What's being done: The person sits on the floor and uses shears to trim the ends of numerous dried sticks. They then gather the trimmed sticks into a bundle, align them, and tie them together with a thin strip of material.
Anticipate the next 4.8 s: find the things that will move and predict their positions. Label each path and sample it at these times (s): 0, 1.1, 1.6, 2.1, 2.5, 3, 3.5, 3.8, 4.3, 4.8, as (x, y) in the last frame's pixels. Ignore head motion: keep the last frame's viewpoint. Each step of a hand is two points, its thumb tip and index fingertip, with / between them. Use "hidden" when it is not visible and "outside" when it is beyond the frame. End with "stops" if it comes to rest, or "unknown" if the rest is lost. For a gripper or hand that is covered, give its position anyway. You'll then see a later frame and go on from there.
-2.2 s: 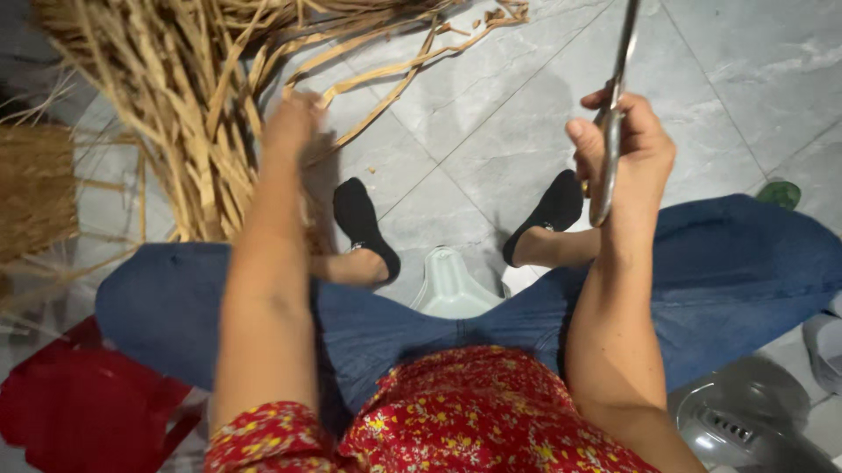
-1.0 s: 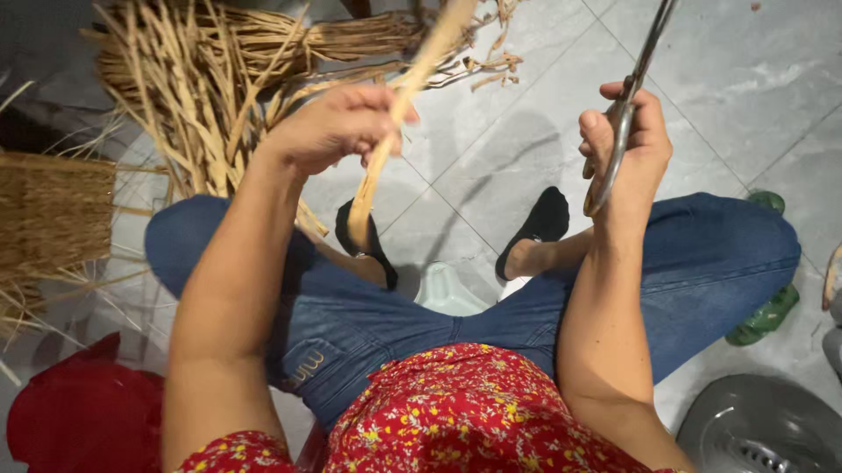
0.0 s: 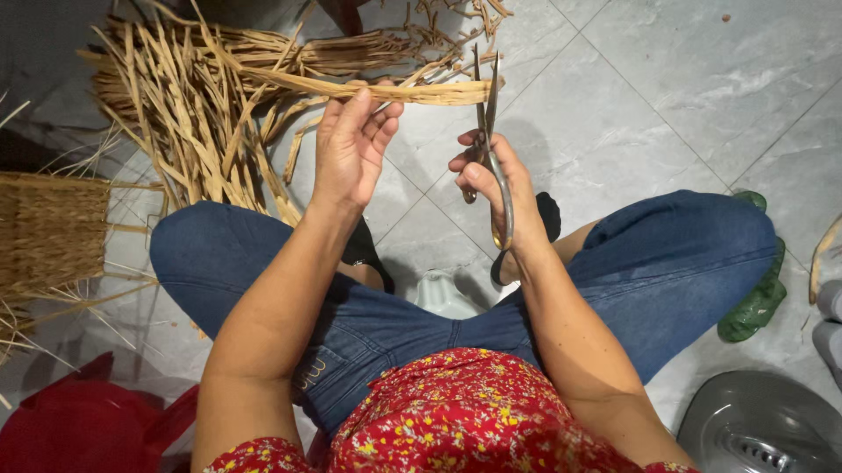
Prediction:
metal shears: (484, 142) (474, 166) (526, 131) (567, 131) (566, 127) (544, 113) (518, 114) (514, 121) (528, 118) (484, 151)
dried stick: (329, 88) (337, 66) (352, 71) (418, 114) (371, 110) (110, 159) hidden hidden hidden hidden
dried stick: (384, 70) (384, 70) (384, 70) (384, 70) (384, 70) (384, 70) (384, 70) (394, 13) (459, 46) (252, 52)
left hand: (359, 95)/(367, 89) (364, 89)/(365, 70) (347, 95)/(358, 85) (385, 138)/(393, 130) (351, 138)/(362, 120) (96, 129)/(66, 113) (330, 162)/(329, 148) (350, 167)/(344, 152) (447, 135)/(443, 114) (379, 88)/(370, 69)
right hand: (468, 166)/(465, 142) (455, 182)/(459, 169) (497, 149)/(527, 123) (530, 147)/(552, 122) (532, 138)/(551, 128) (510, 122)/(527, 114) (488, 131)/(503, 120) (486, 135)/(502, 122) (498, 128)/(513, 115) (455, 175)/(467, 146)

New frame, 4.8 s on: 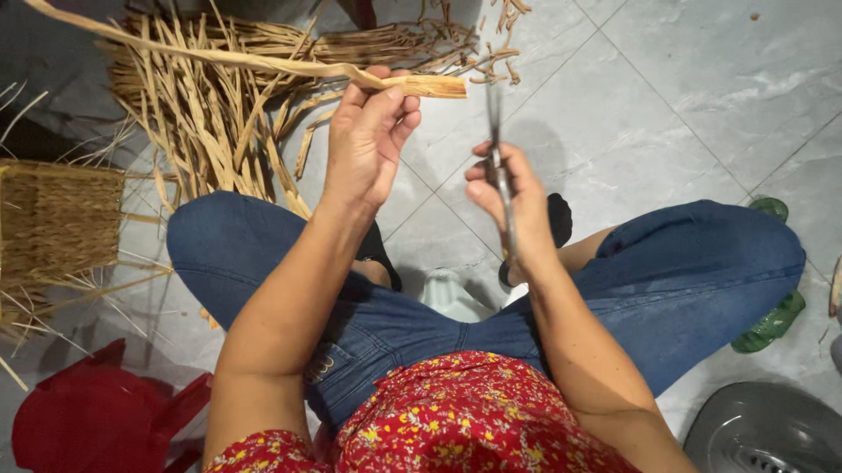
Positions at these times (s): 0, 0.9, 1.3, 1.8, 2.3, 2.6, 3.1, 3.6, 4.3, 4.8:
metal shears: (497, 160) (475, 158) (477, 155) (523, 138) (478, 163) (524, 135) (516, 141) (531, 144) (499, 152) (502, 140)
dried stick: (270, 63) (244, 120) (238, 123) (304, 99) (332, 62) (388, 97) (397, 135) (151, 42) hidden hidden
dried stick: (370, 98) (370, 98) (370, 98) (370, 98) (370, 98) (370, 98) (370, 98) (370, 98) (370, 98) (396, 91)
left hand: (392, 93)/(383, 74) (414, 123)/(404, 109) (409, 123)/(401, 110) (443, 152)/(440, 140) (341, 74)/(358, 68) (373, 121)/(378, 111) (379, 146)/(380, 133) (143, 79)/(141, 72) (302, 145)/(294, 126) (327, 144)/(323, 138)
right hand: (468, 184)/(480, 154) (446, 186)/(461, 155) (450, 180)/(461, 160) (478, 159)/(500, 136) (458, 179)/(474, 162) (494, 156)/(514, 131) (489, 162)/(506, 146) (505, 156)/(520, 141) (472, 164)/(484, 154) (476, 159)/(487, 149)

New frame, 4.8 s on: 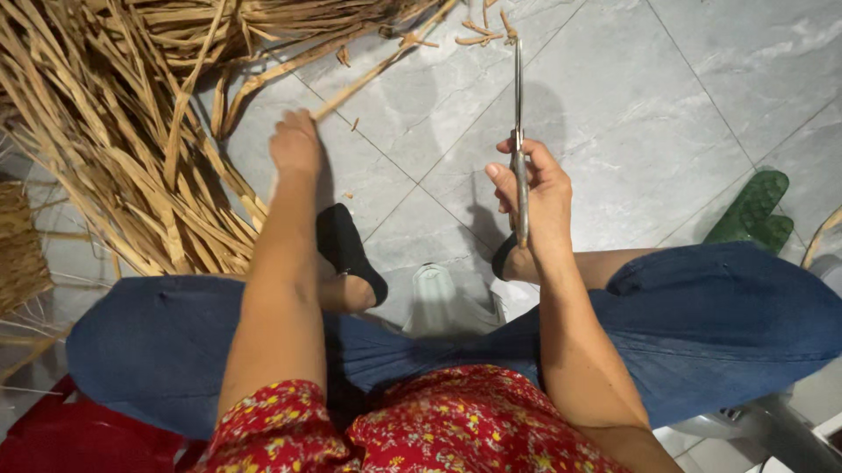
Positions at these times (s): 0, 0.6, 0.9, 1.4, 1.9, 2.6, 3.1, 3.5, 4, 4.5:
metal shears: (518, 142) (569, 149) (496, 195) (461, 212) (503, 190) (451, 199) (486, 192) (461, 191) (514, 166) (585, 158)
dried stick: (382, 66) (333, 38) (149, 209) (206, 208) (300, 170) (224, 201) (255, 190) (274, 152) (410, 191) (412, 278)
left hand: (307, 127)/(302, 119) (351, 15)/(336, 7) (248, 90)/(227, 66) (288, 121)/(270, 100) (360, 119)/(365, 112) (357, 132)/(361, 123) (382, 146)/(389, 143) (324, 129)/(337, 125) (372, 155)/(379, 137) (373, 207)/(374, 185)
right hand: (486, 168)/(500, 151) (539, 162)/(543, 140) (454, 226)/(472, 183) (418, 241)/(441, 204) (463, 214)/(472, 184) (431, 218)/(431, 204) (455, 207)/(460, 192) (436, 207)/(446, 187) (482, 187)/(504, 159) (540, 183)/(564, 158)

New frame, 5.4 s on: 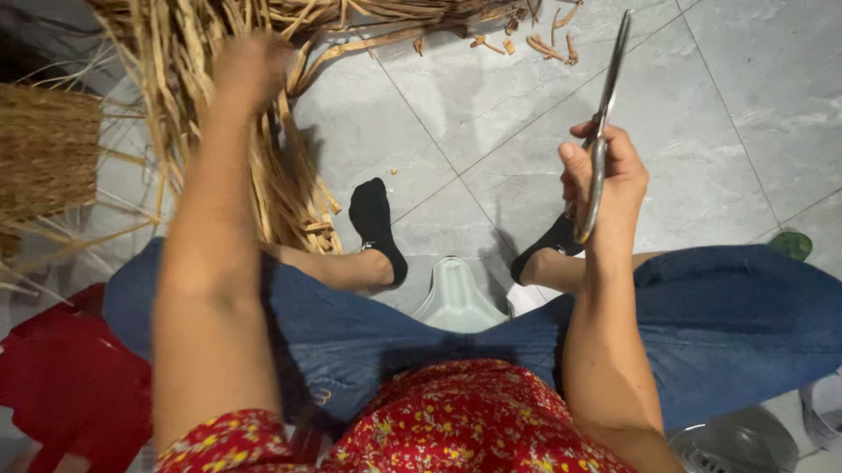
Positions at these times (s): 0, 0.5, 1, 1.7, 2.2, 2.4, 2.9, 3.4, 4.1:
metal shears: (599, 131) (598, 133) (595, 130) (568, 190) (550, 197) (581, 176) (479, 211) (589, 182) (630, 181)
pair of dried sticks: (368, 43) (368, 43) (473, 63) (438, 42) (418, 59) (454, 101) (397, 72) (413, 84) (458, 154)
left hand: (283, 58)/(283, 46) (322, 73)/(283, 36) (434, 146)/(429, 141) (467, 92)/(479, 63) (467, 101)/(468, 71) (504, 156)/(508, 132) (405, 56)/(427, 52) (415, 92)/(443, 102) (455, 162)/(467, 167)
right hand: (562, 145)/(575, 136) (562, 147)/(576, 135) (560, 142)/(573, 129) (534, 205)/(544, 174) (515, 202)/(539, 170) (526, 192)/(563, 159) (460, 230)/(470, 213) (548, 197)/(578, 165) (584, 198)/(601, 188)

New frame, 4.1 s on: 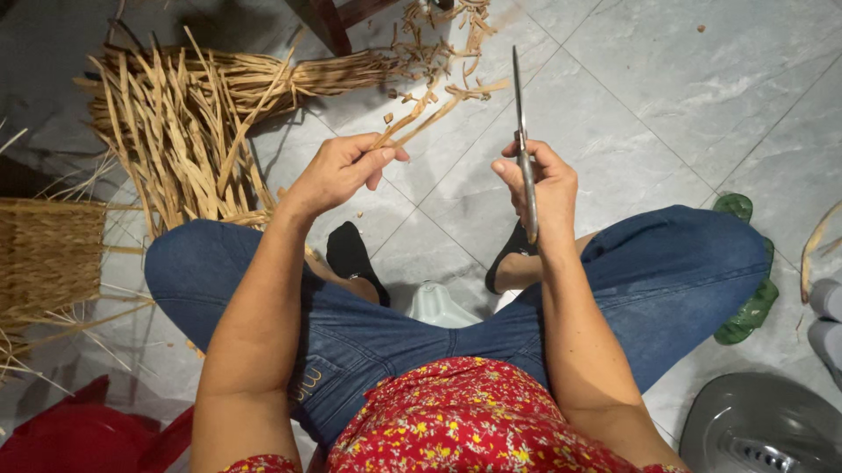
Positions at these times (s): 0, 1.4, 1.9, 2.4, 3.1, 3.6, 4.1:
metal shears: (522, 145) (445, 131) hidden hidden hidden hidden hidden
pair of dried sticks: (388, 141) (42, 114) (12, 151) hidden hidden hidden hidden
loose bundle of dried sticks: (178, 151) (178, 151) (178, 151) (178, 151) (243, 168) (236, 168) (257, 159)
left hand: (390, 153)/(403, 160) (46, 96)/(63, 69) outside (168, 198)/(141, 201) (237, 209)/(225, 217) (213, 206)/(240, 204) (285, 204)/(285, 197)
right hand: (494, 165)/(506, 157) (440, 141)/(453, 118) unknown

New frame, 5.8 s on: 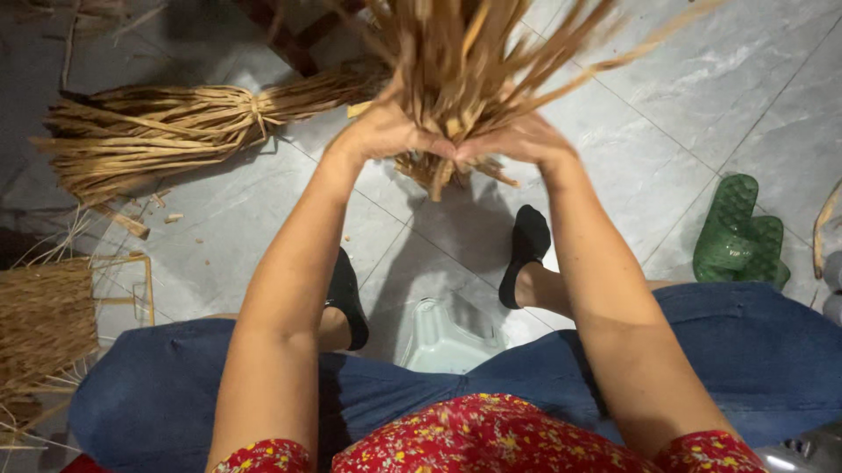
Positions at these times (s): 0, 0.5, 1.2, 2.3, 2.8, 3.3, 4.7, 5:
loose bundle of dried sticks: (454, 85) (462, 88) (461, 100) (439, 94) (396, 108) (297, 66) (329, 189) (331, 191)
thin dried strip: hidden hidden (398, 235) (398, 235) (398, 235) (398, 235) (420, 188) (448, 169)
left hand: (456, 161)/(463, 72) (473, 151)/(466, 51) (478, 155)/(457, 47) (479, 141)/(454, 79) (319, 18)/(311, 3) (79, 14)/outside (244, 213)/(272, 196) (247, 216)/(278, 203)
right hand: (458, 156)/(456, 87) (461, 152)/(459, 90) (451, 156)/(454, 112) (443, 137)/(446, 93) (436, 119)/(446, 53) (558, 97)/(552, 93) (435, 227)/(435, 211) (495, 187)/(498, 189)

